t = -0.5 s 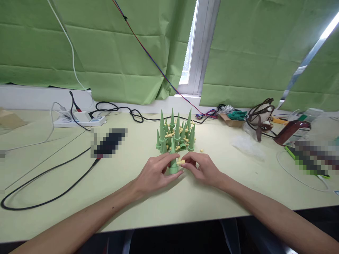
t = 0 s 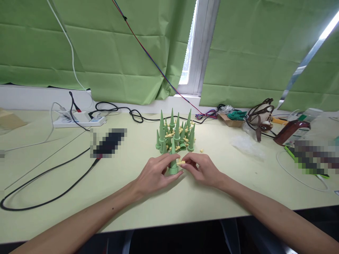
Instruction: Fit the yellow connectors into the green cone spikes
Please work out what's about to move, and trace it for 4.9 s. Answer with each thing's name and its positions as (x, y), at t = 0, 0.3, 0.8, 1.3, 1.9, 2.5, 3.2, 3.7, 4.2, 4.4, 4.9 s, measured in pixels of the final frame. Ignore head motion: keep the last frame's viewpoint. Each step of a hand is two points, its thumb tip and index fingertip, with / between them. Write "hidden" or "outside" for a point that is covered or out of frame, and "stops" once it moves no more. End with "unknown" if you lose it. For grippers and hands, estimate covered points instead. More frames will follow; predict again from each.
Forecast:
green cone spike: (173, 159) (173, 159) (174, 158) (173, 156) (153, 144) (153, 146) stops
yellow connector: (181, 163) (181, 163) (182, 160) (179, 163) (156, 153) (159, 153) (159, 153) (159, 153) hidden hidden hidden
green cone spike: (191, 140) (191, 140) (191, 140) (191, 140) (191, 140) (191, 140) (191, 141) (191, 142) (181, 156) (176, 165) (174, 160)
left hand: (181, 171)/(181, 158) (181, 170)/(180, 158) (183, 174)/(179, 151) (174, 160)/(173, 148) (154, 139)/(152, 145) (158, 139)/(154, 143) (176, 166)/(169, 175) (175, 166)/(168, 174) (176, 164)/(175, 158) (177, 166)/(173, 166) (176, 161)/(169, 166)
right hand: (182, 165)/(184, 167) (182, 166)/(185, 167) (183, 163)/(184, 164) (180, 167)/(180, 165) (181, 164)/(181, 167) (194, 144)/(194, 150) (190, 145)/(193, 145) (192, 145)/(193, 147) (182, 159)/(183, 159) (179, 168)/(178, 168) (189, 153)/(186, 153)

